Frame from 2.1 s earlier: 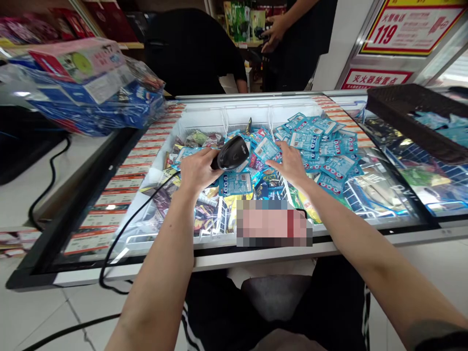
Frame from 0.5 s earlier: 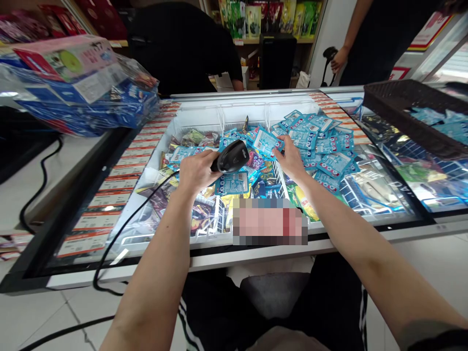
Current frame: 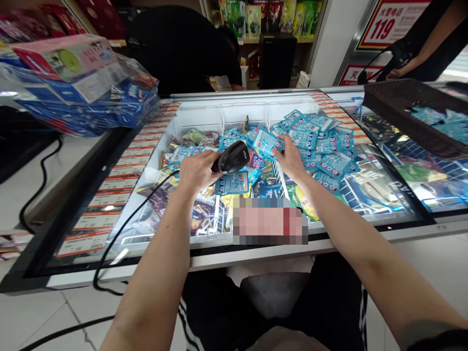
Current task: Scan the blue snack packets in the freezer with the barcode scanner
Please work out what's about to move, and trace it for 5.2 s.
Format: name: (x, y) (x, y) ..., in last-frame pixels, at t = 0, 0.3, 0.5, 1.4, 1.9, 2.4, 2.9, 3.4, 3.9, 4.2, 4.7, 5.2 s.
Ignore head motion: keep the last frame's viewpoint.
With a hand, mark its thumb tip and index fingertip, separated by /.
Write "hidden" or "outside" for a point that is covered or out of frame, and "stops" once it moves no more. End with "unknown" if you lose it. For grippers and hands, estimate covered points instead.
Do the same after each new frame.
black corded barcode scanner: (231, 158) (229, 158) (229, 158) (225, 154) (219, 151) (219, 151) (221, 152) (224, 153) (228, 155) stops
blue snack packet: (267, 144) (270, 140) (279, 138) (280, 147) hidden hidden hidden hidden hidden hidden hidden hidden
blue snack packet: (233, 183) (233, 183) (233, 183) (233, 183) (233, 183) (251, 170) (259, 163) (265, 152) (273, 141) stops
left hand: (221, 168)/(222, 159) (219, 167)/(220, 158) (219, 167)/(220, 158) (217, 167)/(217, 156) (213, 163)/(208, 155) (214, 163)/(209, 156) (215, 164)/(209, 157) (217, 165)/(213, 157) (219, 166)/(218, 157) stops
right hand: (275, 147)/(277, 138) (279, 143)/(280, 134) (287, 138)/(289, 130) (277, 158)/(277, 148) (262, 167)/(255, 160) (261, 178)/(263, 170) (267, 160)/(264, 148) (266, 157)/(272, 143) (281, 143)/(281, 136) stops

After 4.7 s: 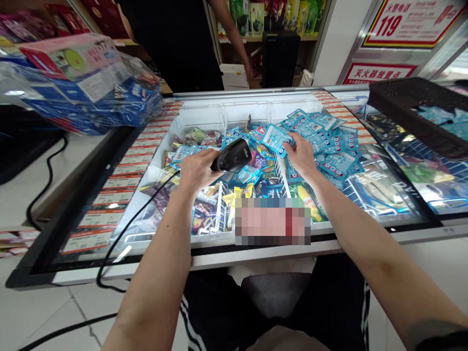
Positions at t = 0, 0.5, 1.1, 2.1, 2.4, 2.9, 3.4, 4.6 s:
black corded barcode scanner: (233, 155) (233, 155) (232, 155) (216, 145) (213, 143) (214, 144) (225, 148) (234, 155)
blue snack packet: (276, 139) (277, 140) (279, 138) (285, 146) (285, 143) (285, 143) hidden hidden
blue snack packet: hidden hidden hidden hidden (247, 161) (256, 162) (264, 149) (275, 140)
left hand: (223, 167)/(222, 158) (223, 167)/(222, 159) (222, 166)/(221, 157) (213, 160)/(205, 152) (210, 157)/(202, 149) (211, 158)/(204, 149) (217, 161)/(214, 152) (224, 167)/(223, 160)
right hand: (285, 141)/(285, 135) (285, 140)/(285, 135) (286, 139)/(289, 130) (282, 150)/(278, 143) (250, 181)/(240, 168) (258, 173)/(265, 151) (271, 154)/(276, 136) (281, 146)/(284, 134)

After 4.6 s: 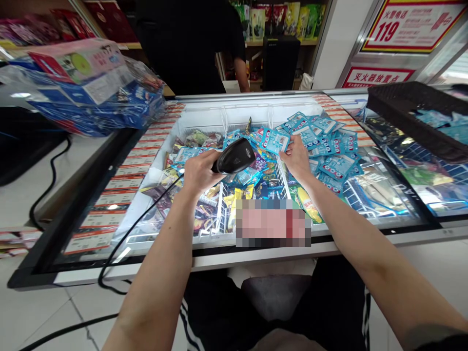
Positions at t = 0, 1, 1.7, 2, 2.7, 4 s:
black corded barcode scanner: (235, 157) (218, 145) (216, 144) (209, 141) (215, 154) (225, 162)
blue snack packet: (276, 142) (302, 135) (302, 139) hidden hidden hidden
blue snack packet: hidden (240, 148) (240, 148) (240, 148) (239, 151) (255, 158)
left hand: (225, 168)/(224, 162) (215, 160)/(207, 152) (214, 159)/(205, 152) (210, 155)/(200, 150) (210, 168)/(206, 159) (215, 172)/(216, 162)
right hand: (282, 148)/(285, 136) (300, 137)/(313, 124) (293, 150)/(291, 144) (290, 150)/(287, 144) (252, 170)/(243, 158) (266, 160)/(268, 159)

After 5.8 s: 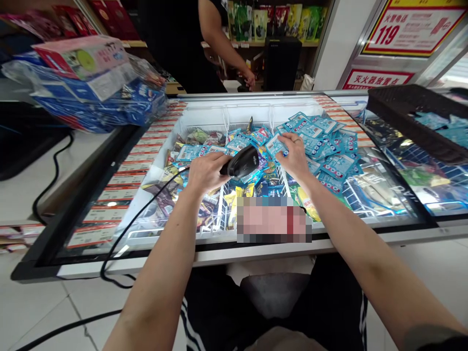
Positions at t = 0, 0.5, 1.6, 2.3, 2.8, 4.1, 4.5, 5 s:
black corded barcode scanner: (241, 163) (245, 164) (241, 162) (234, 160) (233, 161) (222, 157) (223, 158) (238, 150)
blue snack packet: (276, 147) (275, 145) (280, 145) (288, 138) hidden hidden hidden hidden
blue snack packet: hidden hidden hidden hidden hidden (248, 147) (253, 147) (269, 139)
left hand: (227, 170)/(231, 162) (231, 170)/(236, 162) (227, 169)/(232, 162) (220, 168)/(226, 159) (219, 169)/(225, 160) (208, 166)/(211, 158) (212, 168)/(214, 158) (230, 163)/(228, 154)
right hand: (279, 148)/(276, 137) (280, 144)/(283, 131) (289, 145)/(286, 141) (283, 151)/(279, 152) (275, 140)/(277, 142) (252, 159)/(254, 159) (253, 157)/(258, 136) (281, 140)/(282, 137)

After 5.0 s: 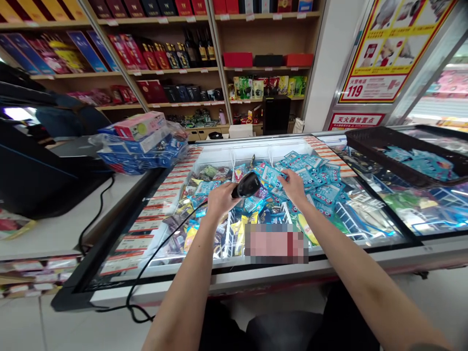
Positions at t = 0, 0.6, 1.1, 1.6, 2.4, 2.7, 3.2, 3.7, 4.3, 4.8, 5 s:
black corded barcode scanner: (246, 185) (253, 188) (253, 188) (252, 188) (250, 188) (250, 189) (250, 188) (250, 189) (239, 182) (236, 180) (240, 182)
blue snack packet: (270, 175) (274, 176) (274, 176) (274, 177) (283, 169) (283, 170) (281, 173) (277, 178) hidden hidden hidden
blue snack packet: hidden hidden hidden hidden hidden hidden hidden hidden hidden (250, 192) (260, 189)
left hand: (240, 196)/(239, 188) (244, 196)/(246, 188) (244, 196)/(245, 189) (244, 197)/(244, 189) (242, 196)/(243, 189) (241, 197)/(243, 190) (241, 197)/(243, 190) (241, 197)/(243, 190) (233, 191)/(232, 184) (229, 190)/(228, 183) (234, 192)/(233, 185)
right hand: (279, 176)/(280, 174) (283, 177)/(281, 173) (282, 177)/(281, 174) (282, 177)/(281, 174) (292, 174)/(292, 170) (291, 174)/(292, 170) (287, 176)/(288, 169) (271, 196)/(272, 186) (279, 185)/(275, 180) (257, 203)/(256, 199) (263, 197)/(267, 187)

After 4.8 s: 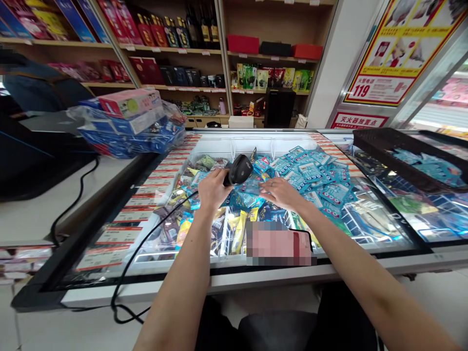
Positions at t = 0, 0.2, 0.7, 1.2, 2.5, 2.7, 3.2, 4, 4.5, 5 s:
black corded barcode scanner: (238, 171) (243, 174) (251, 180) (255, 182) (262, 175) (262, 177) (261, 179) (253, 178) stops
blue snack packet: (254, 185) (265, 183) (273, 180) (276, 173) (279, 168) (280, 168) (280, 168) (283, 168) (283, 173) (284, 172)
left hand: (231, 182)/(230, 173) (236, 184)/(235, 176) (242, 188)/(244, 181) (243, 190)/(247, 182) (253, 186)/(253, 178) (252, 187)/(253, 178) (251, 189)/(252, 181) (245, 188)/(245, 179) stops
right hand: (261, 197)/(259, 194) (268, 191)/(272, 181) (270, 184)/(276, 181) (289, 171)/(285, 168) (286, 173)/(286, 173) (285, 173)/(286, 173) (285, 173)/(286, 173) (285, 175)/(288, 167) (279, 182)/(278, 180) (280, 181)/(283, 175)

